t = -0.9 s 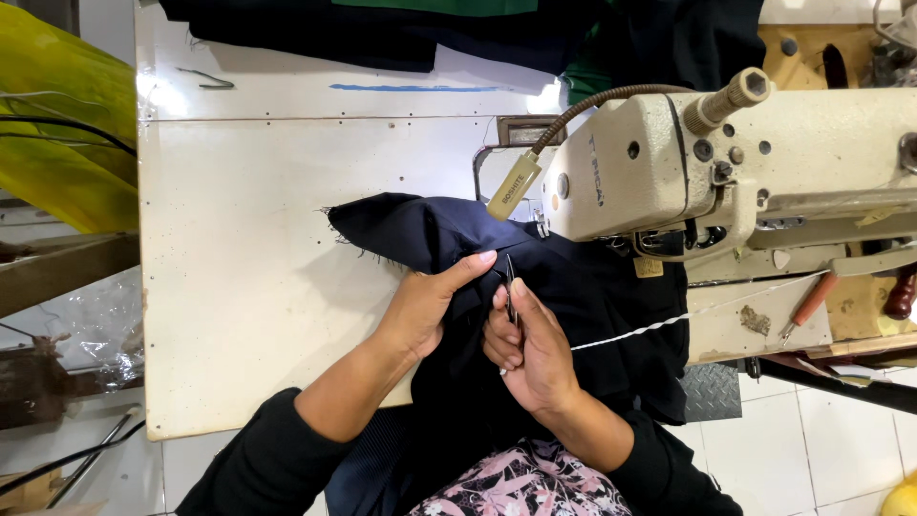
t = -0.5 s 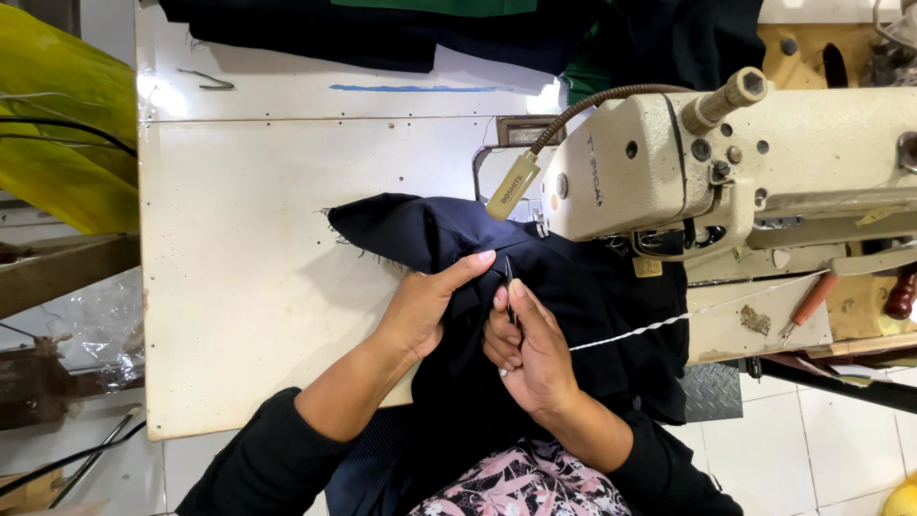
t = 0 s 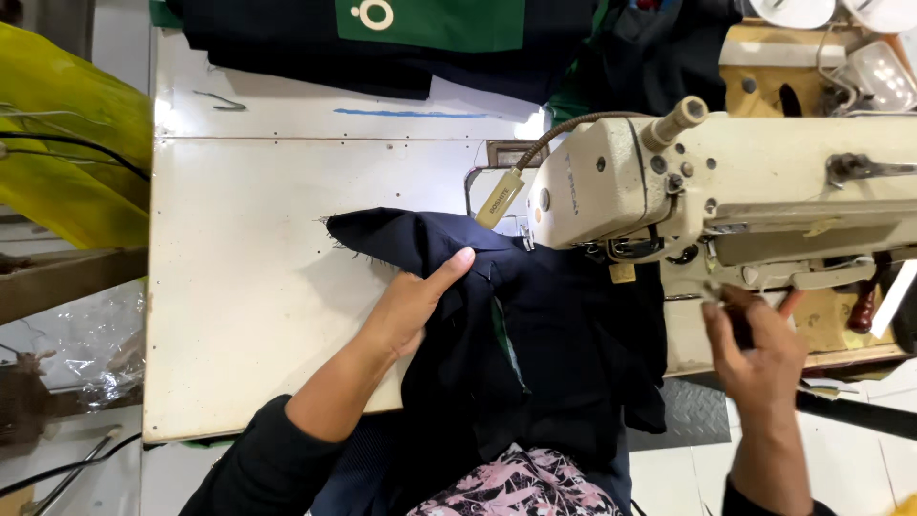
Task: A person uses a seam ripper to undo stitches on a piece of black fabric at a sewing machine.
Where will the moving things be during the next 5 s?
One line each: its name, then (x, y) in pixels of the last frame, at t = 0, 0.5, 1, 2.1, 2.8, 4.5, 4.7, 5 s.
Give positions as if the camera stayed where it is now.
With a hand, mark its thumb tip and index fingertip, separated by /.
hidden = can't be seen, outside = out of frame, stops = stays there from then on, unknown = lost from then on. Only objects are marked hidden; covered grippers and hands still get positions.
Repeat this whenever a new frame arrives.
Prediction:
black fabric garment piece with green panel: (516, 330) (496, 501) (498, 470) outside (440, 387) outside outside outside
small metal thread snips (seam ripper): (714, 292) hidden hidden (747, 329) stops
left hand: (471, 252)/(481, 264) (437, 416)/(433, 294) outside/(377, 390) outside (365, 253)/(316, 280) (166, 450)/(206, 346) (121, 466)/(181, 345) (89, 474)/(183, 341)
right hand: (712, 308)/(715, 295) (499, 487)/(410, 293) (421, 400)/(421, 349) (300, 424)/(292, 362) (637, 304)/(641, 278) (476, 365)/(450, 332) (563, 457)/(496, 455) (693, 382)/(698, 372)

